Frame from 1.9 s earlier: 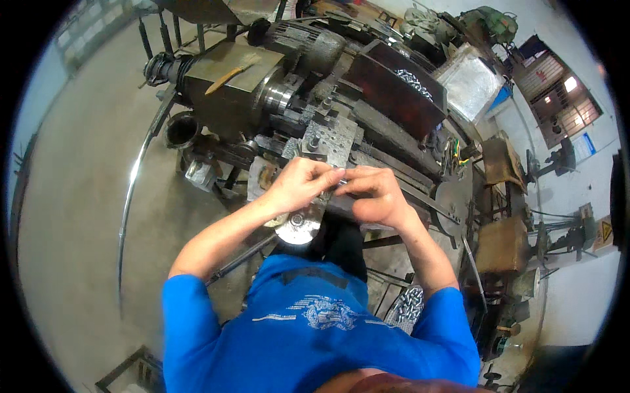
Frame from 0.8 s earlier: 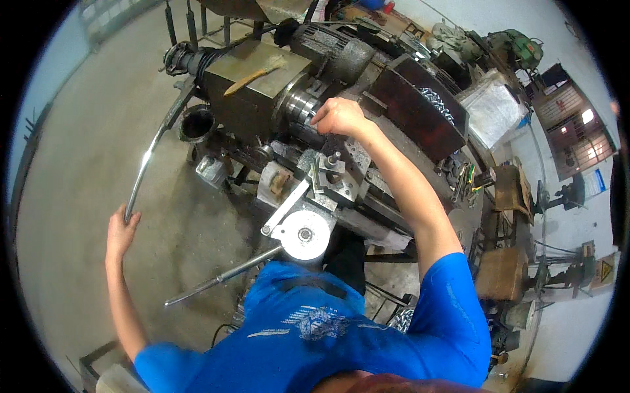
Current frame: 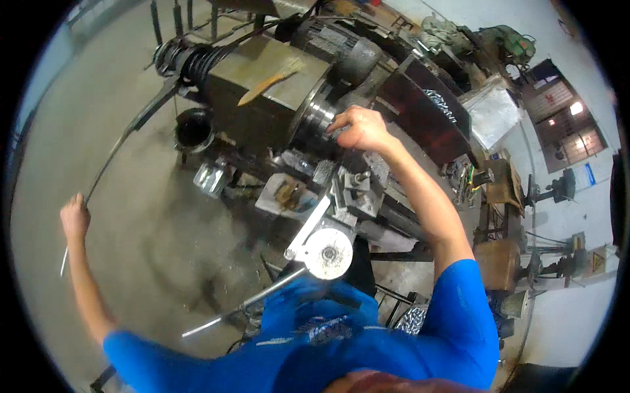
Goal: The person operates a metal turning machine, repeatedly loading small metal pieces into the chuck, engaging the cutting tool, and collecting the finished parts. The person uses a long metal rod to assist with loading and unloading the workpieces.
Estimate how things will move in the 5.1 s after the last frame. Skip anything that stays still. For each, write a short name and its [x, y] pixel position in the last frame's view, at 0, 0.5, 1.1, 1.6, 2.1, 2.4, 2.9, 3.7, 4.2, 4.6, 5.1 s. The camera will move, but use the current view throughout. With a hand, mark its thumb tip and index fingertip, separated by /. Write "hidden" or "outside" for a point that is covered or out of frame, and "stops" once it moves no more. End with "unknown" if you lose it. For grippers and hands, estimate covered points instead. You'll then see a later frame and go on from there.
long chrome clamping lever: [111, 157] [111, 142] [134, 147] stops
feed lever with shiny disc: [298, 273] [298, 273] [298, 273] [298, 273] [285, 271] [284, 271] [283, 268] [279, 266] [281, 267] [281, 266] [277, 264]
feed lever with large dark disc: [471, 271] [471, 271] [471, 271] [460, 269] [453, 267] [450, 273] [448, 276] [443, 268] stops
perforated steel tool carriage: [367, 182] [367, 182] [367, 182] [367, 182] [395, 184] [395, 183] [393, 182] [406, 190] [402, 189] stops
flat steel linkage bar: [432, 221] [432, 221] [432, 221] [407, 216] [402, 212] [405, 214] [410, 216] stops
left hand: [80, 206]/[79, 199] [75, 189]/[76, 180] [194, 174]/[193, 166] [184, 225]/[180, 213] [250, 292]/[242, 283] [255, 291]/[249, 281] [254, 289]/[250, 279] [260, 281]/[260, 268] [262, 281]/[266, 273] stops
right hand: [346, 141]/[333, 132] [454, 209]/[453, 187] [461, 285]/[462, 271] [463, 295]/[474, 284] [464, 313]/[467, 311] [447, 334]/[452, 331] [424, 346]/[432, 343] [413, 367]/[414, 368] [412, 370]/[414, 373] stops

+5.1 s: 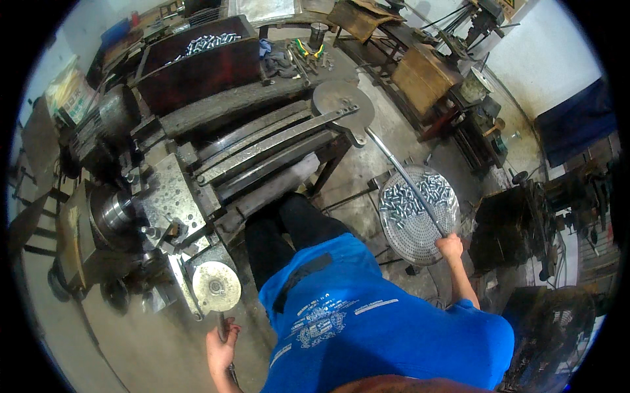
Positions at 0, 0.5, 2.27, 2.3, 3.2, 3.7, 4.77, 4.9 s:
feed lever with large dark disc: [371, 134] [379, 132] [378, 132] [379, 134] [365, 137] [367, 129] [376, 108] [376, 108]
perforated steel tool carriage: [171, 198] [171, 203] [178, 200] [178, 197] [177, 199] [210, 176] [186, 185] [186, 185]
flat steel linkage bar: [275, 140] [280, 138] [280, 139] [280, 139] [289, 134] [300, 130] hidden hidden
left hand: [234, 331]/[232, 322] [241, 330]/[239, 324] [241, 331]/[241, 323] [241, 331]/[241, 323] [230, 332]/[227, 326] [225, 341]/[211, 330] [349, 115]/[338, 111] [348, 113]/[337, 109]
right hand: [440, 241]/[448, 240] [441, 242]/[450, 240] [434, 254]/[442, 253] [434, 254]/[442, 254] [402, 227]/[416, 207] [423, 155]/[425, 150] [384, 122]/[362, 112] [389, 124]/[363, 113]

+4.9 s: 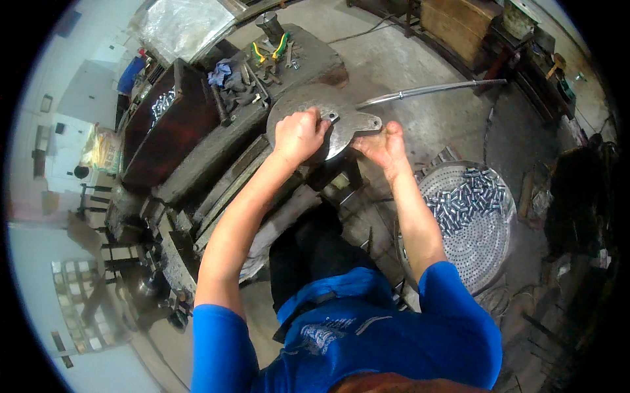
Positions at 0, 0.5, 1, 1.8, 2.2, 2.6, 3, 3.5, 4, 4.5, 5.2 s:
left hand: [328, 124]/[314, 123] [324, 124]/[321, 117] [326, 123]/[324, 119] [327, 122]/[318, 121] [332, 120]/[316, 120] [321, 126]/[327, 119] [328, 123]/[320, 120] [324, 127]/[326, 118] [325, 127]/[324, 125] [331, 132]/[327, 131] [179, 345]/[174, 328]
right hand: [392, 123]/[355, 112] [390, 126]/[354, 112] [386, 125]/[356, 112] [385, 122]/[358, 111] [386, 122]/[360, 112] [386, 122]/[361, 111] [386, 123]/[361, 111] [386, 120]/[362, 110] [388, 120]/[363, 111] [389, 116]/[368, 110] [399, 134]/[378, 126]

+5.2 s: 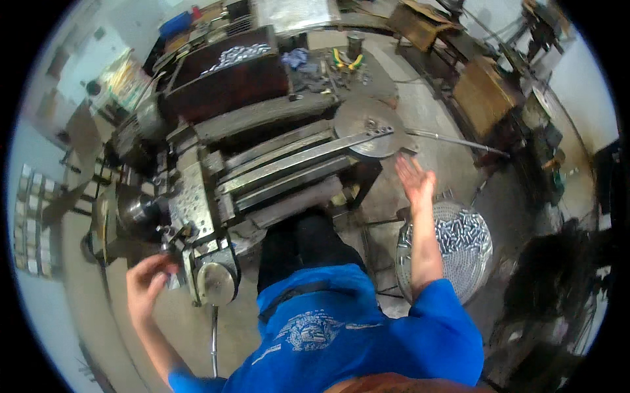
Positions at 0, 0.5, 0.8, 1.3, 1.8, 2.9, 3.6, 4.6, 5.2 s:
long chrome clamping lever: hidden [104, 308] [104, 308] [104, 308] [104, 308] [111, 304] [123, 316] stops
feed lever with large dark disc: [415, 133] [415, 133] [415, 133] [415, 133] [454, 126] hidden [418, 139] stops
small silver metal workpiece: hidden hidden hidden hidden hidden [93, 263] [151, 198] [134, 245] [178, 151]
left hand: [166, 278]/[165, 259] [175, 283]/[163, 278] [174, 273]/[166, 271] [169, 276]/[165, 271] [157, 295]/[152, 294] [130, 343]/[134, 350] [156, 353]/[154, 357] [136, 248]/[125, 234] [112, 256]/[107, 250]
right hand: [428, 166]/[411, 156] [370, 189]/[361, 170] [376, 203]/[361, 185] [448, 162]/[447, 149] [475, 114]/[470, 115] [141, 275]/[102, 274] [162, 197]/[160, 195] [173, 249]/[159, 234] [217, 147]/[202, 144]

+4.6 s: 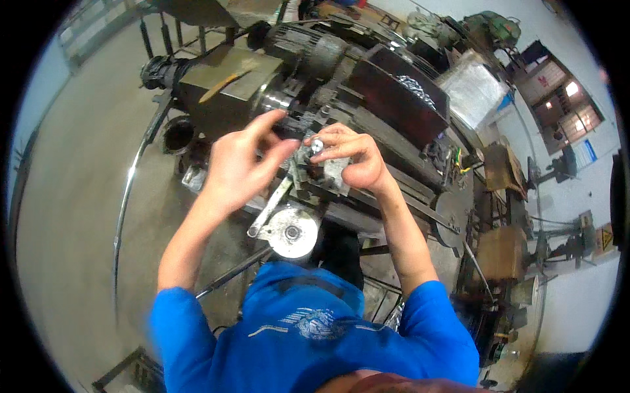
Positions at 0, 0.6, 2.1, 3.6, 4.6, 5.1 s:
wooden-handled brush: [224, 83] [224, 83] [281, 119] hidden hidden [244, 85]
small silver metal workpiece: [317, 146] [394, 127] hidden hidden hidden hidden
small silver metal workpiece: hidden hidden hidden hidden [432, 264] [369, 206]
left hand: [292, 145]/[282, 118] [224, 113]/[221, 102] [272, 127]/[269, 126] [197, 104]/[193, 89] [355, 214]/[356, 202] [376, 205]/[357, 210]
right hand: [340, 187]/[316, 157] [401, 149]/[389, 134] [416, 220]/[416, 203] [424, 316]/[425, 312] [422, 291]/[428, 269] [377, 243]/[369, 218]

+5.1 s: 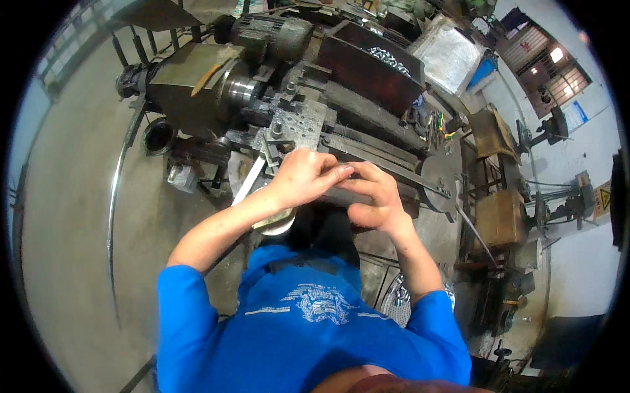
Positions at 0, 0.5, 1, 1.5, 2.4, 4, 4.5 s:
long chrome clamping lever: [117, 177] [117, 177] [120, 176] [118, 179] [119, 178] [94, 170] [94, 170]
small silver metal workpiece: [342, 172] [272, 95] [261, 98] [259, 98] [258, 103] [253, 100] [253, 100]
left hand: [349, 170]/[332, 178] [162, 131]/[166, 120] [126, 215]/[124, 221] [124, 217]/[123, 221] [113, 239]/[109, 235] [176, 183]/[171, 177] [164, 183]/[161, 175]
right hand: [356, 209]/[342, 184] [287, 109]/[279, 102] [268, 100]/[269, 97] [267, 101]/[268, 98] [270, 105]/[259, 101] [372, 143]/[364, 122] [468, 230]/[473, 216]

